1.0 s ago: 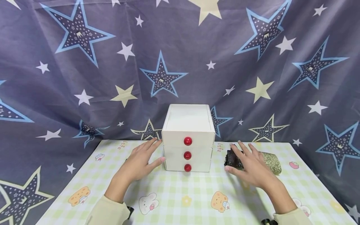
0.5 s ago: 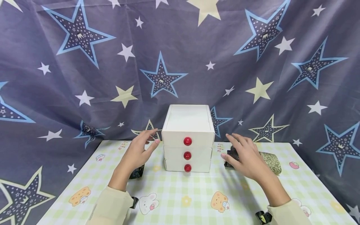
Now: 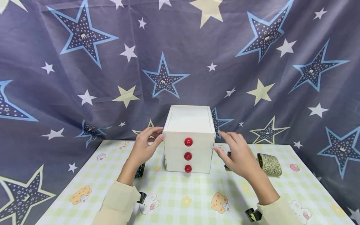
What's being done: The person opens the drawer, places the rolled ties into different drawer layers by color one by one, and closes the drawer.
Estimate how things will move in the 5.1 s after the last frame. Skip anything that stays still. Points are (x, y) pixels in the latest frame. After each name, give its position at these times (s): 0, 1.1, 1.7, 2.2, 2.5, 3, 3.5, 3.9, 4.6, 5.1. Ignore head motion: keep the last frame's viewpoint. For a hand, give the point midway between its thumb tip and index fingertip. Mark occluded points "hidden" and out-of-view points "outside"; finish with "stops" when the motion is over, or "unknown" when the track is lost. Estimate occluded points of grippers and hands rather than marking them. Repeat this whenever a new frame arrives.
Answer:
right hand: (212, 140) (186, 143) (180, 143) (181, 142) (182, 142) (181, 142) (181, 143) (181, 143) (181, 147) (179, 150)

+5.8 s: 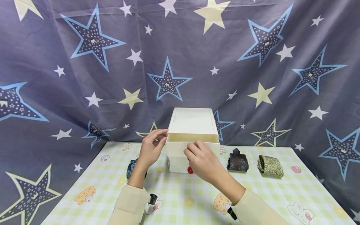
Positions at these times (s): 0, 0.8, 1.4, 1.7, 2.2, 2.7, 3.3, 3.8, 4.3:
white plastic drawer with red knob: (191, 142) (191, 144) (192, 146) (192, 147) (192, 149) (193, 151) (193, 154) (193, 156) (192, 159)
right hand: (183, 152) (184, 156) (184, 159) (183, 160) (182, 162) (182, 165) (182, 170) (182, 174) (180, 179)

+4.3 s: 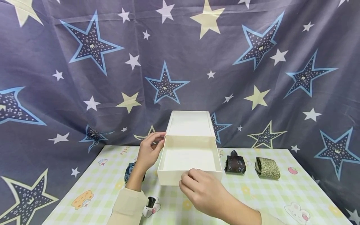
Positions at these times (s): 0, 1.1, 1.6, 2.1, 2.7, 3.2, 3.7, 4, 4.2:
rolled green patterned tie: (268, 168) (268, 168) (268, 168) (268, 168) (268, 168) (263, 167) stops
right hand: (178, 181) (177, 192) (177, 193) (193, 172) (225, 152) (241, 149) (251, 160) (256, 165) (259, 165)

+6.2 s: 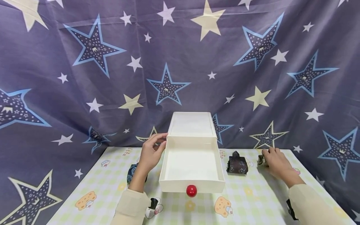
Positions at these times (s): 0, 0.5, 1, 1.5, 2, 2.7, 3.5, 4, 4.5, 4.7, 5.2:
rolled green patterned tie: (262, 161) (259, 148) (249, 136) (237, 127) (226, 124) (206, 130) (189, 146) (189, 153) (189, 157) (189, 158) (193, 161)
right hand: (258, 161) (254, 149) (246, 137) (234, 128) (224, 123) (205, 127) (188, 143) (188, 149) (187, 153) (188, 153) (187, 162)

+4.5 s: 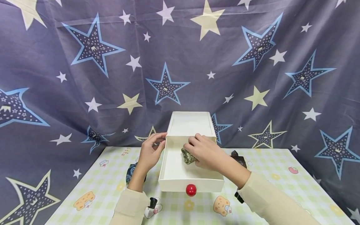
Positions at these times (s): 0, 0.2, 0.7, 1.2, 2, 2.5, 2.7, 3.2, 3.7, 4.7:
white plastic drawer with red knob: (191, 167) (191, 167) (191, 167) (191, 167) (191, 167) (191, 167) (191, 167) (191, 167) (183, 172) (182, 173)
right hand: (187, 152) (187, 153) (186, 162) (186, 163) (187, 159) (185, 167) (184, 172) (180, 186) (177, 193) (180, 187)

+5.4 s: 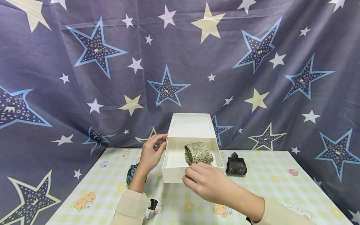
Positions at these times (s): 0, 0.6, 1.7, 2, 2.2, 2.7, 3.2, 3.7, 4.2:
white plastic drawer with red knob: (186, 165) (185, 159) (185, 153) (185, 152) (185, 151) (186, 148) (186, 147) stops
right hand: (182, 178) (184, 168) (184, 159) (185, 157) (184, 155) (183, 151) (183, 148) (183, 146) (184, 145)

